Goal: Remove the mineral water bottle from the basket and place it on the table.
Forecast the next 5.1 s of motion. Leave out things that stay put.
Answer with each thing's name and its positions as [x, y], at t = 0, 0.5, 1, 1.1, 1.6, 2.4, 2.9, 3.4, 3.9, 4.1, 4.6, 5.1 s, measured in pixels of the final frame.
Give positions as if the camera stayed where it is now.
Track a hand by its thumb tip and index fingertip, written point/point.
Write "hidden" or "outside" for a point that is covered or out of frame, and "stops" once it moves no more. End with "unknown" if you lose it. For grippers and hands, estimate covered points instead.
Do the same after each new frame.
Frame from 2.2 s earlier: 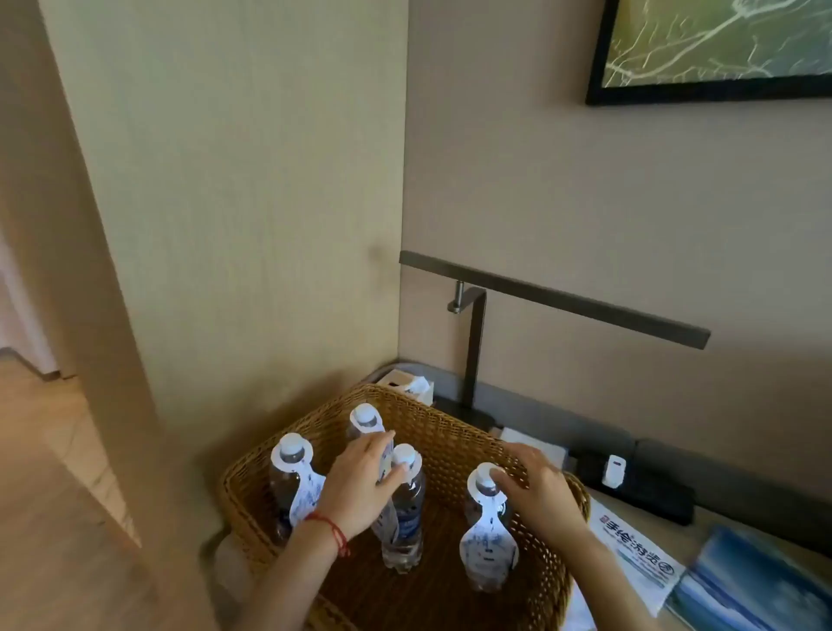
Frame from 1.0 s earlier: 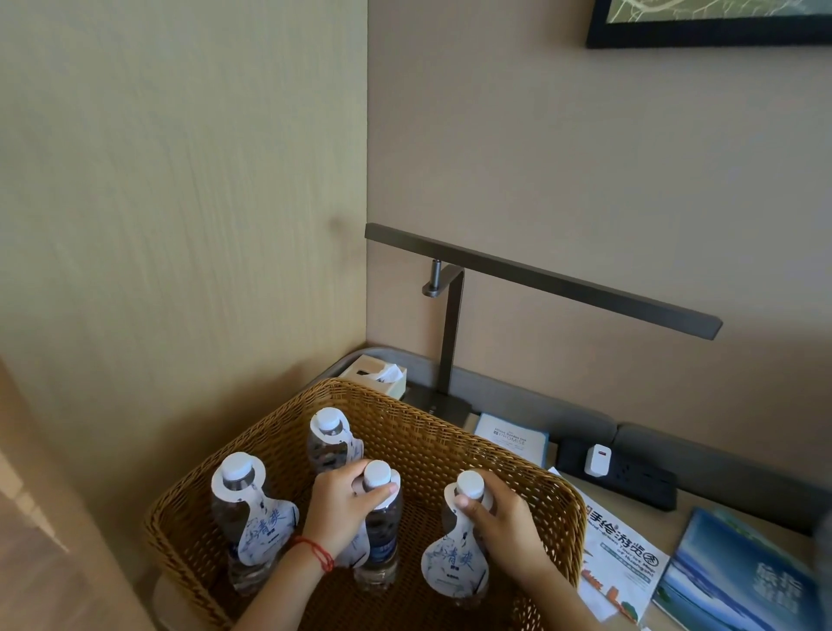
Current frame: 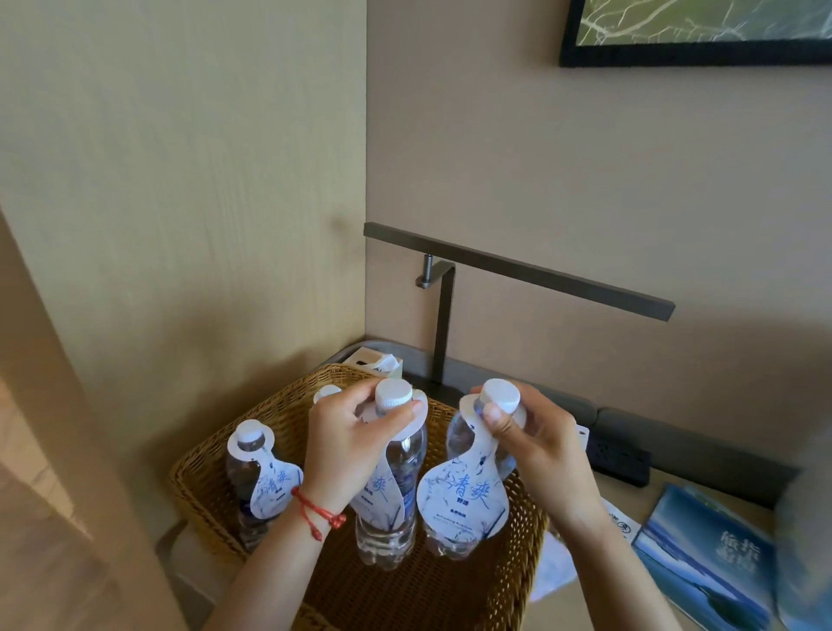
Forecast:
clear water bottle with blue label: [391, 479] [682, 618] outside outside [701, 629] [684, 625] stops
clear water bottle with blue label: [471, 471] outside outside outside outside outside stops
clear water bottle with blue label: [328, 398] [328, 398] [328, 398] [328, 398] [328, 398] [328, 398] [328, 398] [328, 398] [328, 398] [328, 398] [328, 398] [331, 434]
white paper bottle-neck tag: [377, 488] outside outside outside outside stops
white paper bottle-neck tag: [464, 485] [773, 599] outside outside outside outside stops
left hand: [415, 405]/[409, 386] [719, 485]/[674, 449] [799, 587]/[785, 574] [782, 584]/[771, 562] [730, 586]/[722, 554] [718, 579]/[679, 530] [653, 609]/[601, 556] outside/[350, 609] [229, 513]/[201, 473] [221, 473]/[204, 439] [252, 420]/[241, 397] [268, 437]/[262, 416]
right hand: [486, 406]/[472, 391] [776, 467]/[753, 465] outside outside [813, 599]/[813, 586] [817, 606]/[814, 571] [741, 600]/[726, 545] [546, 624]/[530, 541] [368, 486]/[381, 434] [353, 451]/[367, 411] [326, 395]/[334, 374] [320, 400]/[323, 381]

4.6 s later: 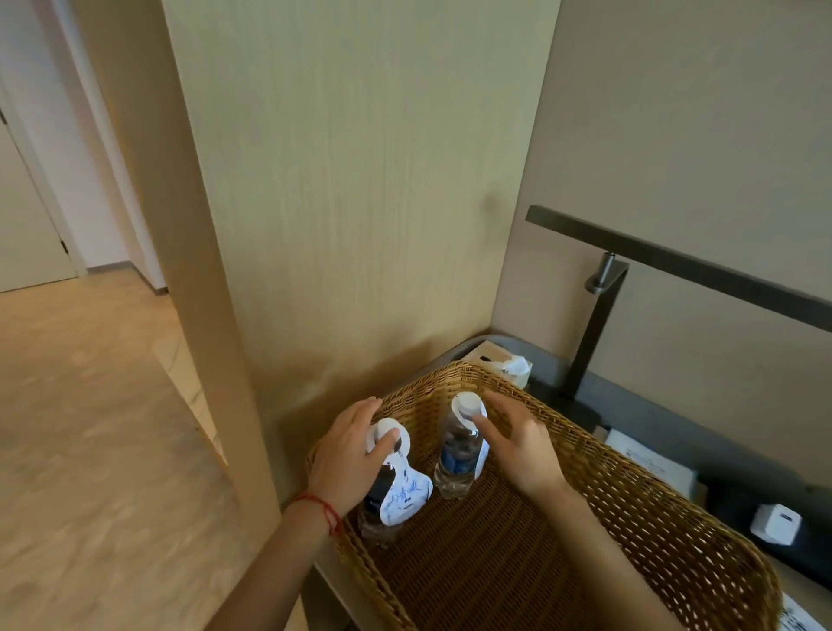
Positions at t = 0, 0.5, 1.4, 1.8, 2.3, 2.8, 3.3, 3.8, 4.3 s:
clear water bottle with blue label: [382, 488] [382, 480] [391, 449] [402, 423] [397, 461] outside outside outside outside
clear water bottle with blue label: [460, 446] [459, 444] [463, 426] [494, 413] [533, 480] outside hidden hidden hidden
white paper bottle-neck tag: [404, 485] [393, 493] [422, 440] [440, 413] [447, 463] outside hidden hidden outside
white paper bottle-neck tag: [482, 449] [484, 443] [487, 430] [528, 423] [589, 500] outside hidden hidden hidden
left hand: [394, 424]/[382, 393] [404, 442]/[398, 416] [407, 403]/[406, 385] [422, 360]/[418, 347] [426, 381]/[417, 368] [463, 550]/[458, 518] unknown
right hand: [475, 411]/[481, 386] [458, 408]/[463, 387] [461, 375]/[465, 365] [494, 354]/[498, 349] [546, 390]/[551, 385] [746, 625]/[740, 593] unknown

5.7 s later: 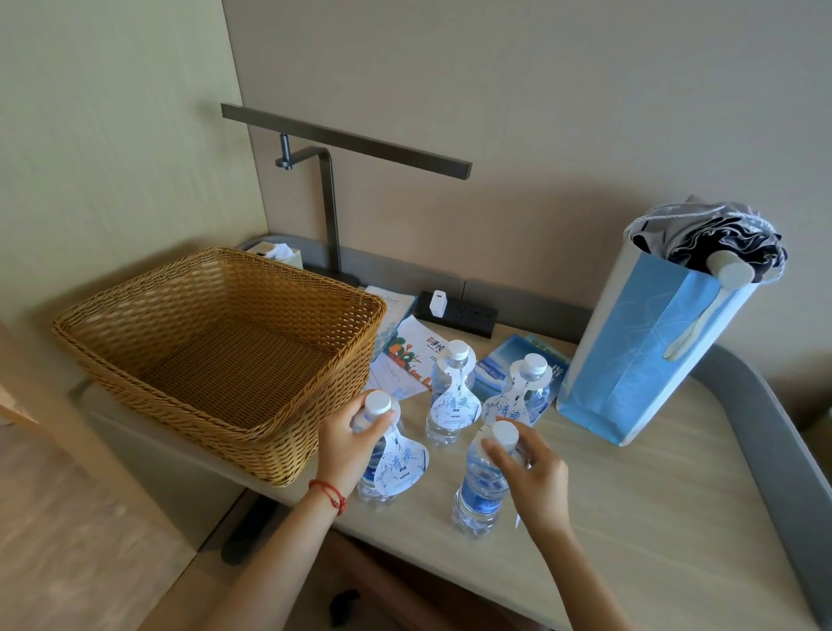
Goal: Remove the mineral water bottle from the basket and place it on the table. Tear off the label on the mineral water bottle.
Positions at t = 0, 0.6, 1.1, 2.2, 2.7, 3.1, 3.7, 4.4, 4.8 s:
white paper bottle-neck tag: [519, 510] [516, 479] [516, 483] [571, 520] [569, 561] [573, 564] [589, 572] stops
left hand: [393, 413]/[391, 400] [463, 445]/[455, 406] [489, 474]/[481, 436] [488, 476]/[479, 436] [486, 474]/[481, 436] [488, 473]/[480, 436] [463, 459]/[456, 434] [366, 433]/[352, 410] [382, 437]/[373, 405]
right hand: [483, 442]/[494, 423] [527, 430]/[516, 428] [515, 440]/[509, 448] [556, 470]/[560, 483] [545, 501]/[544, 510] [545, 512]/[543, 514] [533, 411]/[532, 415] [400, 375]/[399, 385] [392, 394]/[394, 410]

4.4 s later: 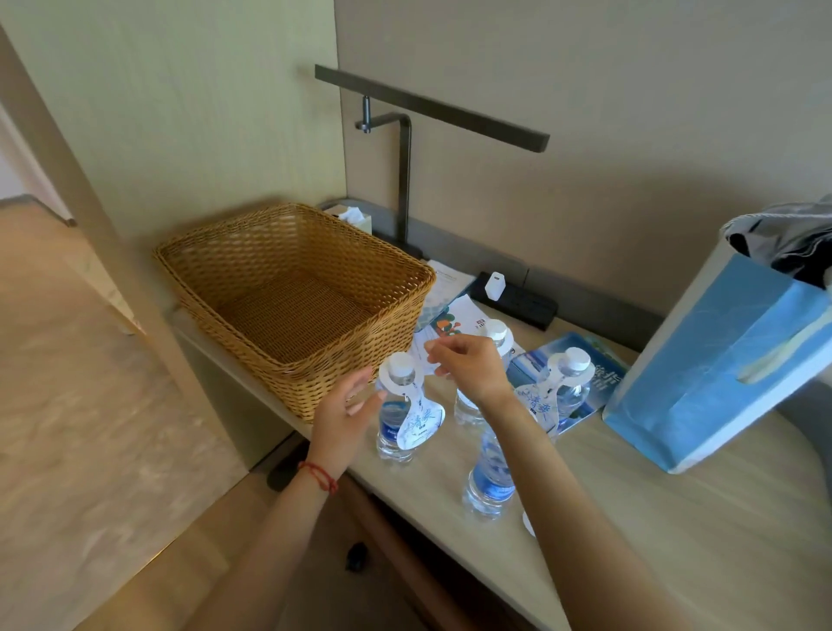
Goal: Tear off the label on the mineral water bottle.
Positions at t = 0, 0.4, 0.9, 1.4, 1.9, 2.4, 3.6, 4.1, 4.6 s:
white paper bottle-neck tag: [419, 416] [419, 416] [423, 393] [476, 409] [590, 491] [578, 569] [569, 575] stops
left hand: [385, 391]/[377, 367] [400, 397]/[397, 366] [402, 398]/[394, 369] [401, 417]/[400, 400] [478, 463]/[473, 437] [494, 540]/[482, 512] [490, 395]/[485, 367] [542, 342]/[543, 324] [507, 329]/[514, 324]
right hand: [427, 341]/[425, 351] [419, 360]/[418, 376] [426, 345]/[419, 353] [490, 364]/[485, 377] [596, 427]/[596, 447] [578, 513]/[579, 526] [596, 396]/[588, 401] [604, 370]/[597, 371] [592, 370]/[584, 370]

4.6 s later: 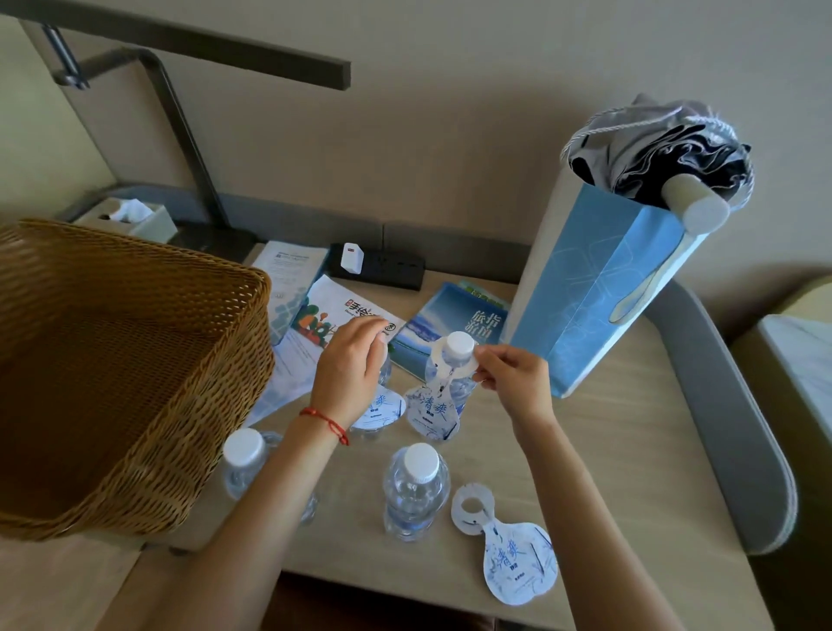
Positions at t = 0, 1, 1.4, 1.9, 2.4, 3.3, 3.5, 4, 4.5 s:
white paper bottle-neck tag: [380, 403] [380, 403] [380, 403] [380, 403] [380, 403] [366, 393] [379, 394] [357, 373] [406, 379]
white paper bottle-neck tag: [434, 401] [455, 410] [478, 494] [466, 525] stops
left hand: [374, 334]/[381, 322] [376, 336]/[380, 320] [372, 342]/[376, 317] [364, 349]/[363, 321] [317, 322]/[322, 299] [343, 375]/[354, 343] [345, 375]/[353, 342] [347, 370]/[353, 346] [301, 349]/[309, 320]
right hand: [478, 348]/[471, 354] [507, 359]/[500, 365] [507, 438]/[504, 444] [509, 402]/[504, 408] [408, 328]/[400, 334] [382, 342]/[376, 351] [380, 333]/[374, 341] [364, 329]/[359, 334] [427, 320]/[418, 325]

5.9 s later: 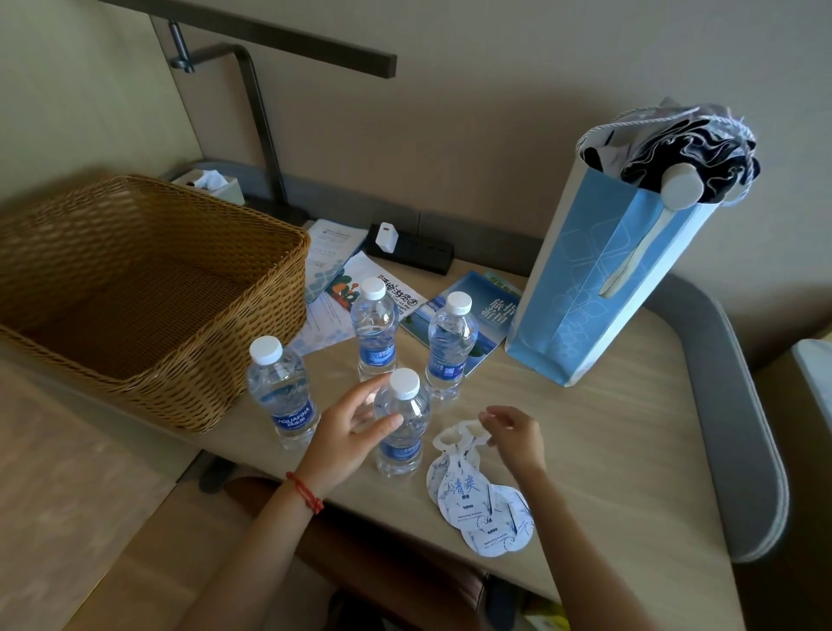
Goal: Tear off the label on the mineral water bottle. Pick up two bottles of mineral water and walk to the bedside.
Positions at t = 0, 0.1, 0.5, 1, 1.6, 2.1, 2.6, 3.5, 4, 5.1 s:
clear water bottle with blue label: [450, 347] [450, 347] [450, 345] [449, 346] [464, 393] [413, 447] [194, 561] outside hidden hidden
clear water bottle with blue label: [402, 423] [402, 423] [401, 423] [402, 422] [384, 440] [299, 512] outside outside hidden hidden
left hand: [405, 417]/[396, 375] [407, 425]/[394, 376] [418, 447]/[397, 391] [421, 446]/[405, 395] [392, 425]/[392, 409] [285, 471]/[295, 479] outside outside unknown
right hand: [482, 414]/[486, 409] [475, 402]/[482, 395] [444, 372]/[460, 346] [428, 362]/[454, 336] [455, 385]/[455, 381] [399, 422]/[385, 430] [165, 532]/[161, 545] outside unknown

